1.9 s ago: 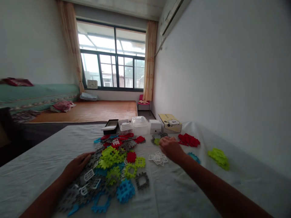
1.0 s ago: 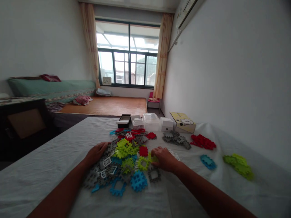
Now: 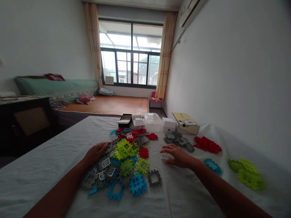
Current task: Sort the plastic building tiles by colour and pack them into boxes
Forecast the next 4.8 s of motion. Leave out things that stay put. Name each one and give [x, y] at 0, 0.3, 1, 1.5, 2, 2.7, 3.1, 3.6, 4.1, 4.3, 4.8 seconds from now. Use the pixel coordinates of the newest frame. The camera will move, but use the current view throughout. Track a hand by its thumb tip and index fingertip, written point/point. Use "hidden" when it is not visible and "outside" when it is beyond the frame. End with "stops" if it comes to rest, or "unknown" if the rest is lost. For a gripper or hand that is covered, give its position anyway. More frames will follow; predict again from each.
red solid tile: [144, 153] [144, 153] [144, 152] [194, 134] [198, 140] hidden hidden hidden hidden hidden hidden
white window piece: hidden hidden [140, 157] [140, 157] [140, 157] [140, 158] [150, 162] hidden hidden hidden hidden
white window piece: hidden hidden [139, 162] [139, 162] [139, 162] [139, 162] [139, 162] [139, 162] [143, 162] [158, 154] hidden
lime green open frame tile: [143, 166] [143, 166] [143, 166] [143, 166] [143, 166] [143, 166] [143, 166] [143, 166] [143, 166] [143, 166] [137, 175]
right hand: [167, 162]/[163, 156] [152, 159]/[151, 158] [148, 156]/[145, 152] [198, 133]/[198, 131] unknown

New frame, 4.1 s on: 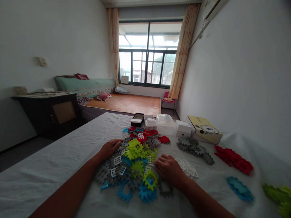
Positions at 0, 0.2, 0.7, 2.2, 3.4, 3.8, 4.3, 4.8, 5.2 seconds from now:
white window piece: [154, 165] [170, 160] hidden hidden hidden hidden hidden hidden hidden
lime green open frame tile: [151, 180] [151, 180] [149, 182] [155, 185] [275, 194] hidden hidden hidden hidden
grey lattice tile: hidden hidden hidden hidden hidden hidden [148, 148] [154, 159] [185, 142]
right hand: [157, 166]/[156, 167] [172, 162]/[172, 165] [152, 177]/[147, 173] [158, 199]/[151, 175] [233, 164]/[232, 162] [158, 151]/[155, 140] [158, 163]/[152, 154] [161, 164]/[158, 157] [187, 145]/[187, 142]

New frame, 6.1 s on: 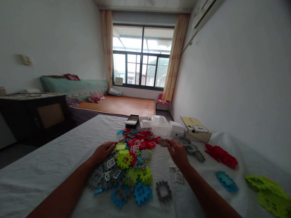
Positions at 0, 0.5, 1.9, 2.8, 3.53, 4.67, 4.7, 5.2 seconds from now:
grey square tile: [146, 154] [146, 154] [176, 146] hidden hidden hidden hidden hidden
lime green square tile: hidden hidden [147, 155] [147, 155] [146, 157] [252, 183] [256, 184] hidden
right hand: [168, 145]/[166, 141] [164, 150]/[161, 144] [175, 144]/[174, 140] [164, 152]/[163, 149] [152, 161]/[149, 154] unknown

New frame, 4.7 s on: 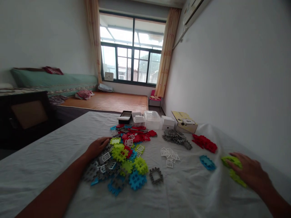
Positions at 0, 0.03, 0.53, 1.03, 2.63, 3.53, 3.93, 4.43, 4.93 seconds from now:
lime green lattice tile: [140, 165] [140, 165] [141, 165] [212, 155] hidden hidden hidden hidden hidden
lime green open frame tile: hidden hidden hidden [143, 164] [228, 160] hidden hidden hidden hidden
grey open frame tile: [156, 176] [156, 176] [156, 176] [156, 176] [156, 176] [168, 134] hidden hidden hidden
red square tile: [152, 134] [152, 134] [152, 134] [152, 134] [152, 134] [152, 134] [150, 136] [197, 137] [195, 138]

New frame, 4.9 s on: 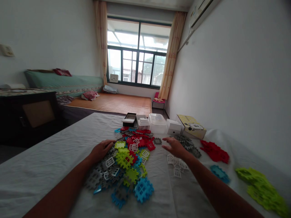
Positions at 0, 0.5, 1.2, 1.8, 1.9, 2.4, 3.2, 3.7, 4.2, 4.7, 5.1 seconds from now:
red square tile: [151, 145] [169, 140] hidden hidden hidden hidden hidden hidden hidden hidden hidden
small white window piece: hidden [152, 145] [152, 145] [169, 150] hidden hidden hidden hidden hidden hidden hidden
white window piece: hidden hidden hidden hidden hidden hidden [142, 155] [170, 154] hidden hidden hidden
small lime green tile: hidden hidden hidden hidden hidden [144, 153] [144, 153] [144, 153] [148, 159] [156, 153] [244, 165]
right hand: [165, 145]/[163, 139] [168, 144]/[167, 139] [165, 146]/[163, 142] [167, 149]/[165, 149] [166, 149]/[164, 148] [149, 159]/[145, 158] [148, 164]/[141, 155] [166, 151]/[164, 151] [150, 165]/[148, 161] [157, 160]/[156, 151] [239, 167]/[242, 161]

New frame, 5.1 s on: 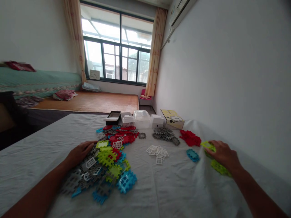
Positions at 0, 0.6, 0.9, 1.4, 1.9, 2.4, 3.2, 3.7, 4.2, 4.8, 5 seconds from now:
blue lattice tile: [126, 182] [126, 182] [130, 171] [132, 174] [164, 150] [191, 157] hidden hidden hidden hidden hidden
blue solid tile: hidden hidden hidden hidden [142, 168] [142, 168] [179, 158] [182, 163] hidden hidden hidden
blue lattice tile: hidden hidden hidden hidden hidden hidden [121, 162] [121, 162] [137, 158] [184, 162] hidden
right hand: [205, 148]/[207, 143] [133, 184]/[131, 169] [127, 182]/[125, 158] [132, 187]/[127, 168] [164, 148]/[162, 146] [188, 153]/[186, 154] [176, 162]/[174, 156] [129, 168]/[128, 162] [140, 154]/[141, 152] [181, 149]/[181, 150] [149, 158]/[148, 156]

